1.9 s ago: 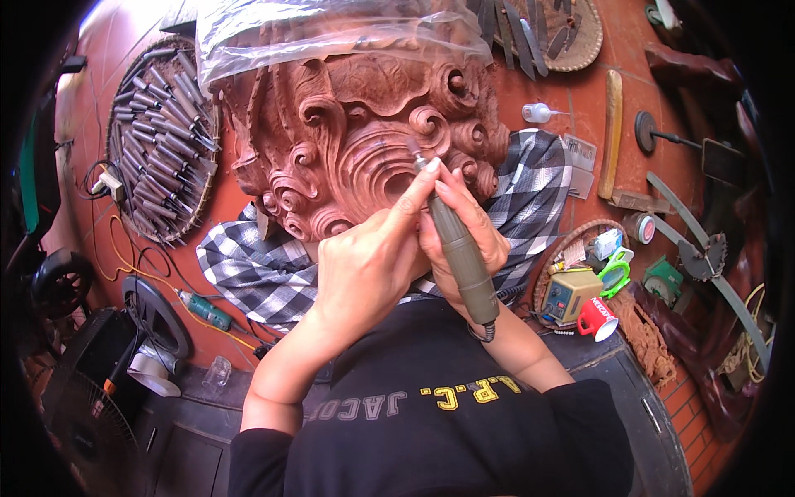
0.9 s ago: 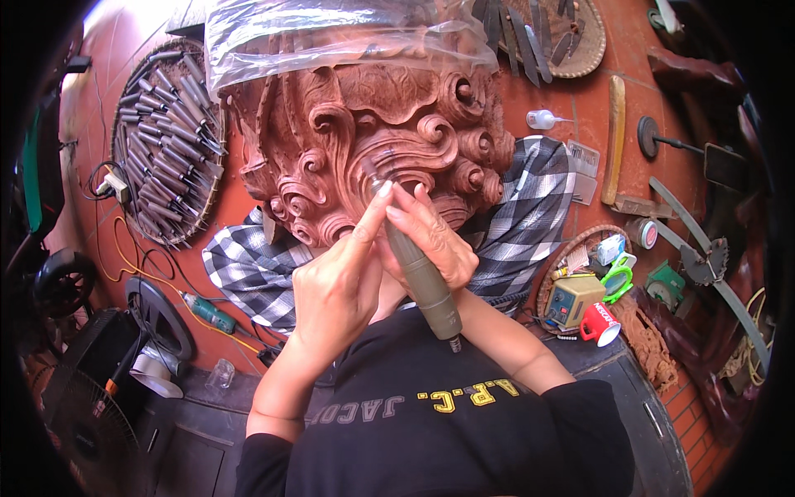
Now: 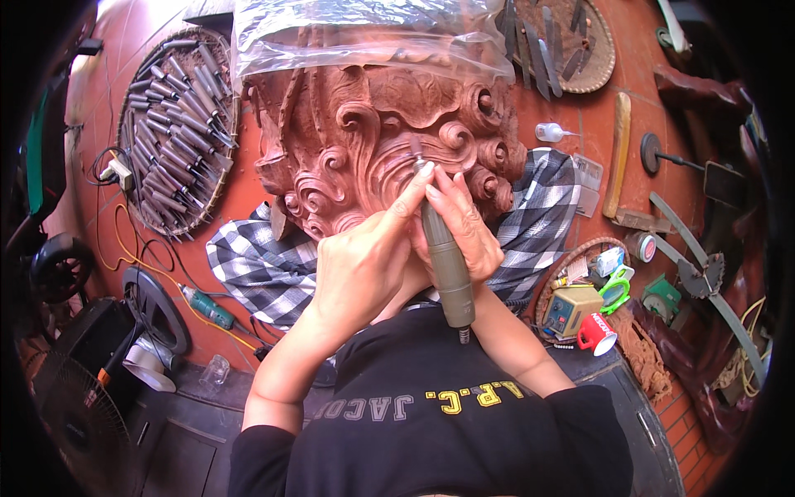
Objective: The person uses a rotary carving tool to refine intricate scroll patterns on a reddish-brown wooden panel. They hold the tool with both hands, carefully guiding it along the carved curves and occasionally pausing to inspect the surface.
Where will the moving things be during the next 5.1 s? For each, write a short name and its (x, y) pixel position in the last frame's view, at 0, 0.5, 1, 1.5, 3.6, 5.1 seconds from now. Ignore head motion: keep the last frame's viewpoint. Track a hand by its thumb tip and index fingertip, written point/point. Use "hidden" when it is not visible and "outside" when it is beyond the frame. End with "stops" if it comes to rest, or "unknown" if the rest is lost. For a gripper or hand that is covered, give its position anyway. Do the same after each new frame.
olive-green rotary carving tool: (445, 252) (448, 252) (473, 248) (453, 254) (462, 252) (465, 264)
left hand: (398, 234)/(422, 173) (405, 234)/(419, 168) (425, 233)/(448, 162) (408, 241)/(415, 166) (395, 258)/(420, 187) (412, 268)/(417, 205)
right hand: (415, 210)/(430, 184) (413, 215)/(426, 182) (437, 215)/(453, 179) (413, 225)/(424, 182) (423, 233)/(429, 204) (428, 256)/(420, 237)

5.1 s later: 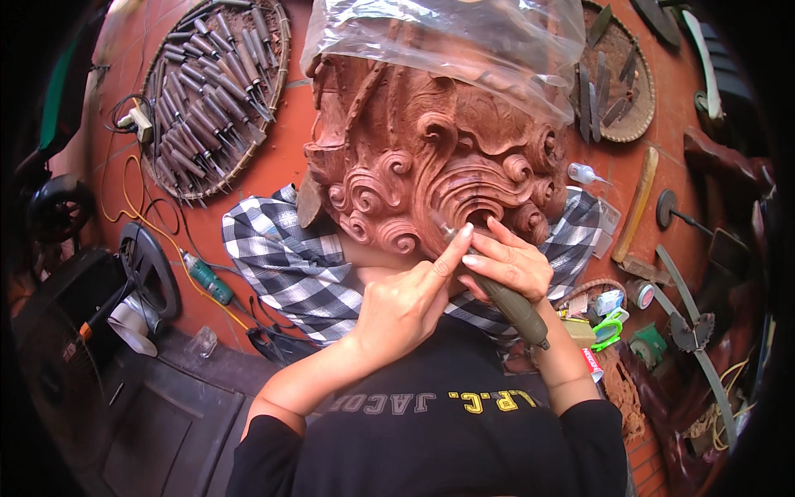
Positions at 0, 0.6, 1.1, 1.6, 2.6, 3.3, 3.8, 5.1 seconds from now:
olive-green rotary carving tool: (497, 288) (513, 281) (522, 290) (519, 288) (556, 273) (517, 283) (496, 281) (509, 268)
left hand: (442, 282)/(468, 226) (460, 263)/(505, 209) (478, 273)/(518, 214) (470, 266)/(518, 208) (500, 258)/(544, 203) (484, 259)/(523, 211) (456, 262)/(492, 206) (444, 265)/(475, 202)
right hand: (462, 274)/(461, 255) (479, 247)/(497, 229) (495, 253)/(517, 233) (482, 259)/(505, 234) (518, 250)/(538, 221) (483, 254)/(511, 231) (463, 251)/(485, 227) (470, 243)/(481, 221)

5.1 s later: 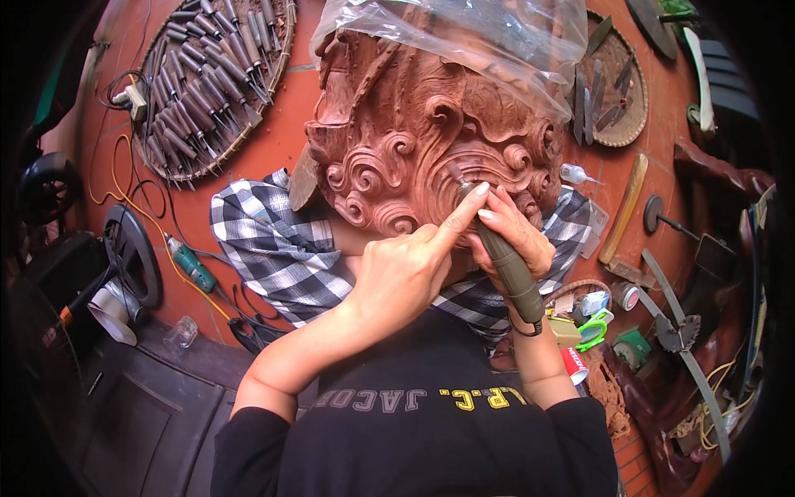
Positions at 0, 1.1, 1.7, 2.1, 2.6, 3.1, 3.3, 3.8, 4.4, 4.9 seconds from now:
olive-green rotary carving tool: (506, 256) (518, 258) (533, 261) (522, 257) (512, 251) (498, 305) (492, 321) (510, 309) (488, 265) (480, 260)
left hand: (439, 252)/(475, 187) (446, 250)/(484, 186) (472, 246)/(512, 184) (457, 247)/(498, 183) (442, 258)/(469, 197) (449, 274)/(461, 254) (464, 286)/(478, 279) (471, 261)/(493, 258) (455, 263)/(455, 230) (471, 280)/(465, 220)
right hand: (466, 230)/(479, 208) (475, 237)/(494, 205) (496, 234)/(519, 207) (485, 234)/(504, 205) (473, 236)/(477, 214) (485, 293)/(469, 287) (482, 305)/(465, 303) (482, 331)/(494, 300) (482, 270)/(467, 262) (474, 268)/(460, 251)

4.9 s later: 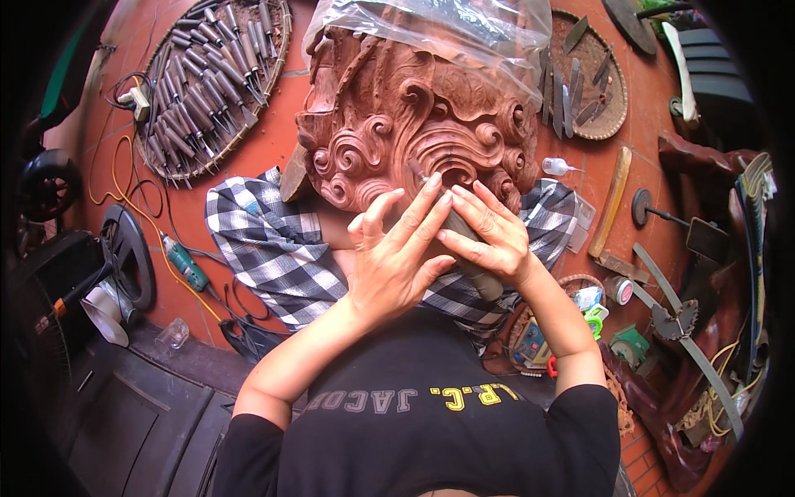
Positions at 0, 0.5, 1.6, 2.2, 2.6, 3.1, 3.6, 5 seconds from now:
olive-green rotary carving tool: (461, 240) (481, 230) (478, 244) (444, 234) (480, 239) (470, 240) (505, 237) (460, 237)
left hand: (452, 258)/(444, 200) (479, 256)/(479, 186) (475, 271)/(481, 202) (450, 264)/(451, 188) (479, 267)/(488, 196) (466, 262)/(477, 195) (491, 259)/(509, 199) (441, 262)/(447, 200)
right hand: (456, 251)/(440, 231) (467, 235)/(465, 213) (459, 245)/(466, 224) (430, 241)/(432, 214) (463, 241)/(470, 219) (454, 238)/(460, 218) (484, 232)/(490, 219) (452, 243)/(437, 224)

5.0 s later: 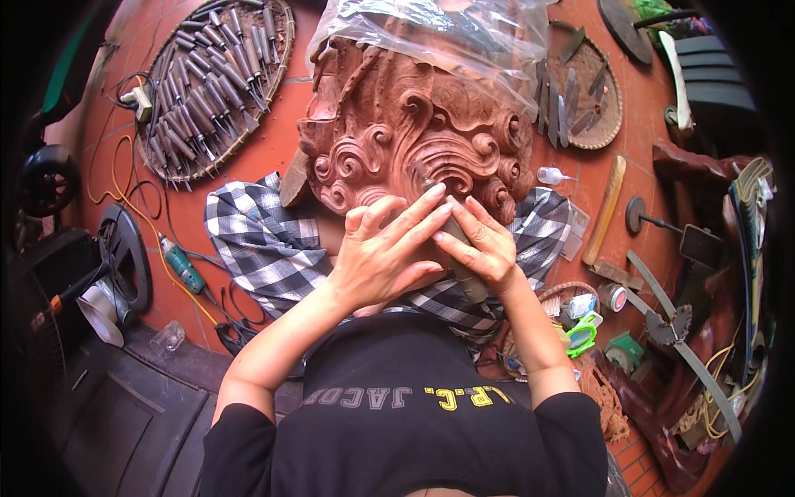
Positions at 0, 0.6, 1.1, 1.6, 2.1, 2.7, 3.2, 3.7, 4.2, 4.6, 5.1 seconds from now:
olive-green rotary carving tool: (456, 244) (470, 233) (476, 235) (482, 234) (510, 210) (510, 206) (498, 213) (510, 218) (520, 189) (509, 200) (516, 203)
left hand: (437, 268)/(444, 208) (456, 257)/(466, 193) (461, 264)/(464, 197) (462, 259)/(465, 188) (469, 263)/(470, 188) (471, 241)/(480, 163) (455, 253)/(453, 177) (463, 268)/(460, 189) (472, 234)/(454, 150) (473, 264)/(441, 177) (486, 285)/(452, 199)
right hand: (448, 250)/(434, 231) (458, 232)/(452, 215) (456, 232)/(458, 218) (456, 232)/(466, 212) (499, 222)/(495, 188) (498, 210)/(505, 178) (479, 217)/(482, 186) (487, 230)/(493, 193) (494, 186)/(503, 158) (481, 205)/(487, 178) (483, 214)/(485, 188)

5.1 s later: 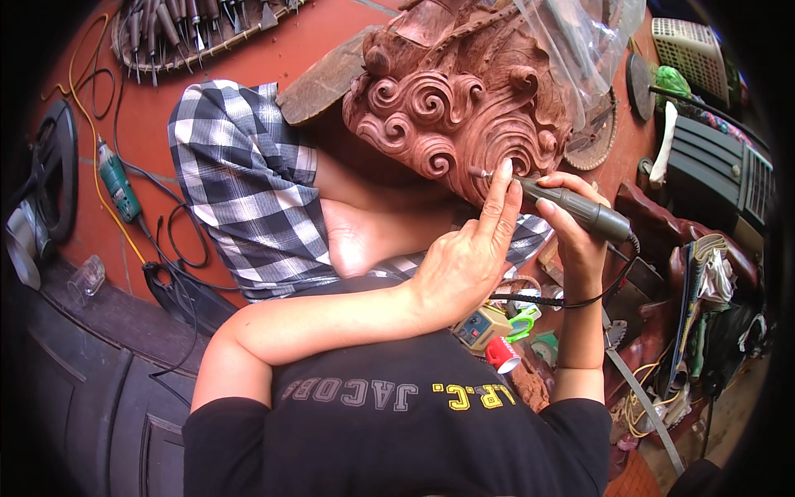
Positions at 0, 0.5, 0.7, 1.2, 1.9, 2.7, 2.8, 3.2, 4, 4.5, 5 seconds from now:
olive-green rotary carving tool: (565, 204) (570, 209) (552, 201) (546, 193) (554, 192) (546, 197) (549, 195) (546, 195) (546, 183) (534, 218) (529, 210)
left hand: (497, 265)/(511, 179) (510, 287)/(533, 211) (499, 275)/(522, 201) (483, 246)/(517, 176) (488, 220)/(534, 157) (477, 233)/(522, 171) (481, 224)/(529, 164) (483, 222)/(531, 163) (492, 235)/(523, 171) (474, 258)/(520, 205) (469, 233)/(519, 183)
right hand: (538, 204)/(541, 181) (563, 216)/(553, 193) (551, 203)/(537, 183) (538, 194)/(531, 170) (543, 188)/(545, 165) (536, 193)/(532, 170) (541, 191)/(537, 167) (541, 192)/(536, 168) (550, 175)/(531, 159) (532, 223)/(521, 193) (517, 207)/(519, 182)

